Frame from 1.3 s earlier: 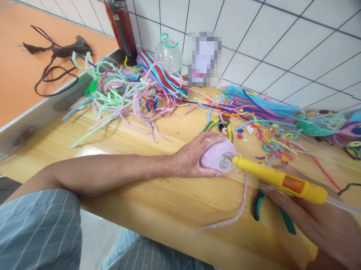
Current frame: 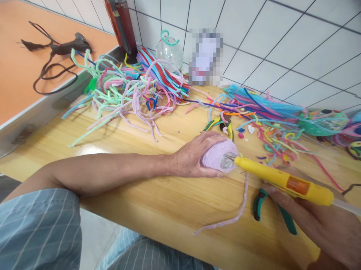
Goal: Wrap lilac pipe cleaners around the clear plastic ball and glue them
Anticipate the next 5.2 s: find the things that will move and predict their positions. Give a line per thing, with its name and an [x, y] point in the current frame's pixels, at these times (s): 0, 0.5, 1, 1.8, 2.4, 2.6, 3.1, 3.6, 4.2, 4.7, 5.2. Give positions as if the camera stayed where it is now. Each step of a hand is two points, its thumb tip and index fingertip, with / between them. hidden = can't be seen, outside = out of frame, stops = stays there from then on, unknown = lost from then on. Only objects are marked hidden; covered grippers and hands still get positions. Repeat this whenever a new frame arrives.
right hand: [272, 183]/[261, 183] [270, 184]/[259, 182] [272, 184]/[264, 186] [273, 182]/[267, 185] [270, 181]/[263, 184] [269, 183]/[257, 182] [271, 182]/[259, 181] [269, 183]/[254, 178] [268, 182]/[254, 174] [272, 183]/[265, 186] [272, 184]/[255, 179]

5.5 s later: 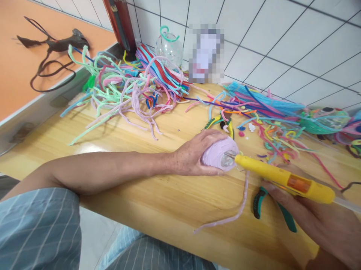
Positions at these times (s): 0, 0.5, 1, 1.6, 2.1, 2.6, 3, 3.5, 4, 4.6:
yellow hot glue gun: [283, 179] [283, 179] [283, 179] [290, 180] [283, 179] [284, 178] [284, 178] [326, 178] outside [345, 197]
right hand: [271, 183]/[254, 174] [272, 183]/[259, 181] [272, 182]/[257, 179] [273, 182]/[266, 185] [270, 184]/[255, 171] [270, 183]/[254, 174] [271, 182]/[263, 185] [294, 184]/[286, 181] [344, 189]/[342, 196] [333, 212]/[353, 228]

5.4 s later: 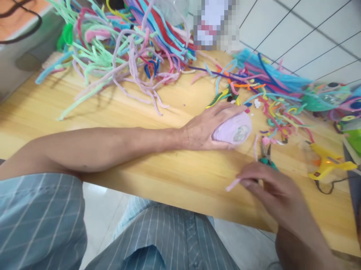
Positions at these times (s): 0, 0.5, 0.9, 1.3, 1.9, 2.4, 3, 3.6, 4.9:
lilac pipe cleaner: [252, 167] [279, 131] [274, 131] [269, 130] [263, 132] [262, 134] [258, 134] [257, 135] [254, 136]
left hand: [232, 152]/[248, 113] [233, 152]/[248, 113] [233, 149]/[249, 113] [233, 150]/[251, 112] [236, 133]/[246, 115] [234, 131]/[245, 117] [236, 129]/[245, 117] [236, 130]/[244, 117] [235, 133]/[246, 118]
right hand: [239, 178]/[236, 181] [261, 128]/[262, 132] [256, 124]/[257, 129] [253, 124]/[255, 129] [250, 127]/[252, 132] [247, 128]/[250, 134] [243, 129]/[247, 134] stops

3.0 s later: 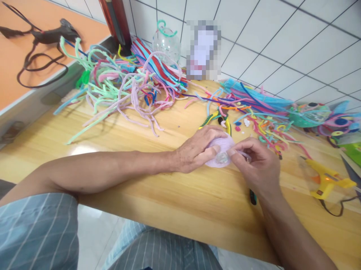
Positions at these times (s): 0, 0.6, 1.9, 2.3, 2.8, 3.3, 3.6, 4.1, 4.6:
left hand: [220, 151]/[229, 139] [222, 152]/[228, 139] [221, 155]/[230, 141] [220, 158]/[230, 141] [219, 156]/[231, 142] [222, 154]/[228, 140] stops

